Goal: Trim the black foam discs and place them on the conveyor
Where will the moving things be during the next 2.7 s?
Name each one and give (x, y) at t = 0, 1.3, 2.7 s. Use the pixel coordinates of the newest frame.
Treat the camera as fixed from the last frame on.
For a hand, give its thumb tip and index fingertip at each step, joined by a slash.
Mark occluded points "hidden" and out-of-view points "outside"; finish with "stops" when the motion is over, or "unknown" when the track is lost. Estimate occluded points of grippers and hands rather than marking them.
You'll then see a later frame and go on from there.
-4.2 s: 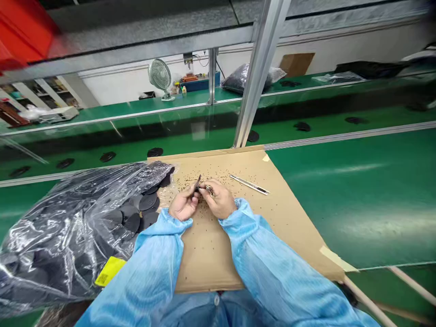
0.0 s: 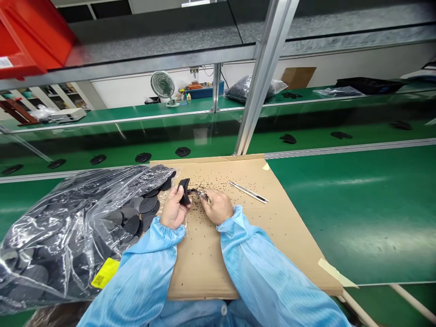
small cutting nippers with cream handles: (204, 195) (200, 200) (196, 210)
small stack of black foam discs: (184, 192) (184, 196) (186, 206)
left hand: (185, 187)/(184, 186) (185, 187)/(185, 184) (191, 194)/(191, 191)
right hand: (202, 197)/(199, 193) (199, 202)/(195, 199) (201, 214)/(195, 211)

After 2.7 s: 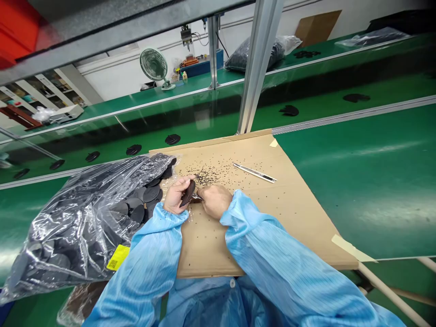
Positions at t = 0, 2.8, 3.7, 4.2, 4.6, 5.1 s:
small cutting nippers with cream handles: (199, 195) (206, 178) (209, 180) (210, 182) (206, 184) (206, 187)
small stack of black foam discs: (188, 193) (187, 178) (190, 180) stops
right hand: (204, 199)/(199, 197) (191, 182)/(196, 176) unknown

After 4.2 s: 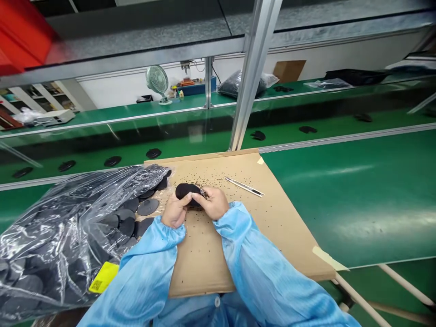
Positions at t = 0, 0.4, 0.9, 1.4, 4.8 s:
small cutting nippers with cream handles: (205, 194) (202, 196) (202, 199) (213, 191) (249, 139)
small stack of black foam discs: (188, 193) (187, 192) (187, 193) (183, 191) (190, 201)
left hand: (192, 193)/(190, 187) (186, 189)/(189, 190) (186, 190)/(190, 191) (184, 190)/(187, 186) (189, 196)/(194, 194)
right hand: (193, 193)/(201, 202) (193, 195)/(189, 194) (194, 196)/(188, 194) (207, 180)/(215, 176) (240, 140)/(240, 135)

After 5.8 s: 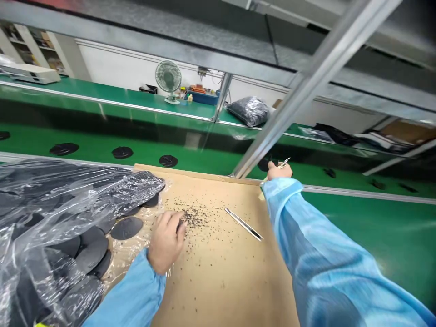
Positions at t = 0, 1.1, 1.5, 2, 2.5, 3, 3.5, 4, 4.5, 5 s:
small cutting nippers with cream handles: hidden (197, 232) (193, 232) (192, 232) (199, 231) (188, 239) (183, 247) (182, 248) (186, 240) (179, 229)
small stack of black foam discs: (180, 225) (169, 220) (172, 223) (173, 224) (176, 213) (169, 228) (172, 235) (175, 240) (169, 234) (164, 208)
left hand: (184, 224)/(185, 217) (176, 215)/(170, 217) (180, 221)/(173, 215) (182, 222)/(173, 218) (179, 219)/(170, 209) (175, 218)/(176, 212) (180, 226)/(184, 218) (183, 229)/(186, 221) (179, 222)/(181, 216) (165, 209)/(157, 206)

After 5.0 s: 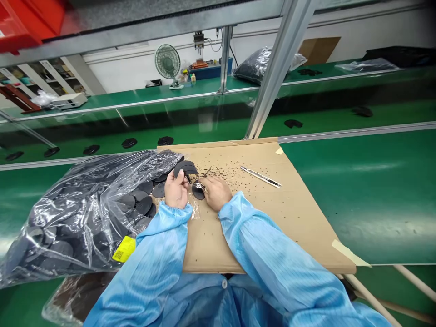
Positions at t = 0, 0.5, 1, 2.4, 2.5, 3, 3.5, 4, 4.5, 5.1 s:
small cutting nippers with cream handles: (202, 187) (227, 186) (225, 183) (219, 185) (219, 186) (212, 184) (217, 181) (220, 181) stops
small stack of black foam discs: (185, 170) (187, 173) (197, 178) (200, 182) (201, 181) (194, 177) (193, 176) (191, 128) (192, 138) (192, 138)
single black foam disc: (198, 191) (211, 186) (209, 178) hidden hidden hidden hidden hidden hidden hidden
left hand: (185, 169)/(180, 170) (197, 174)/(191, 168) (204, 179)/(199, 169) (200, 179)/(203, 180) (201, 180)/(204, 180) (194, 176)/(198, 174) (196, 173)/(193, 170) (198, 134)/(192, 124) (219, 173)/(216, 170) (217, 184)/(214, 177)
right hand: (205, 190)/(197, 182) (218, 186)/(216, 180) (213, 179)/(216, 179) (210, 183)/(208, 182) (211, 184)/(208, 183) (209, 185)/(209, 185) (212, 180)/(212, 182) (215, 179)/(215, 179) (219, 177)/(217, 176) (213, 180)/(214, 178)

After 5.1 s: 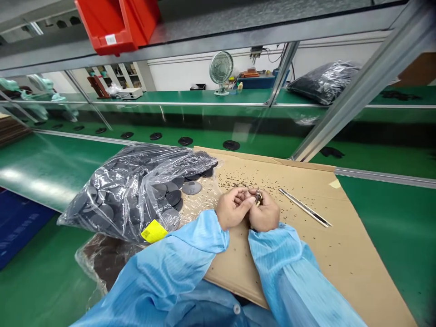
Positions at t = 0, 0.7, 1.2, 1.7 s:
small cutting nippers with cream handles: (258, 198) (252, 199) (248, 202) (245, 202)
left hand: (254, 200)/(250, 191) (251, 197)/(252, 191) (247, 197)/(244, 191) (243, 196)/(240, 190)
right hand: (248, 195)/(249, 192) (246, 197)/(246, 190) (242, 200)/(244, 189) (236, 200)/(241, 188)

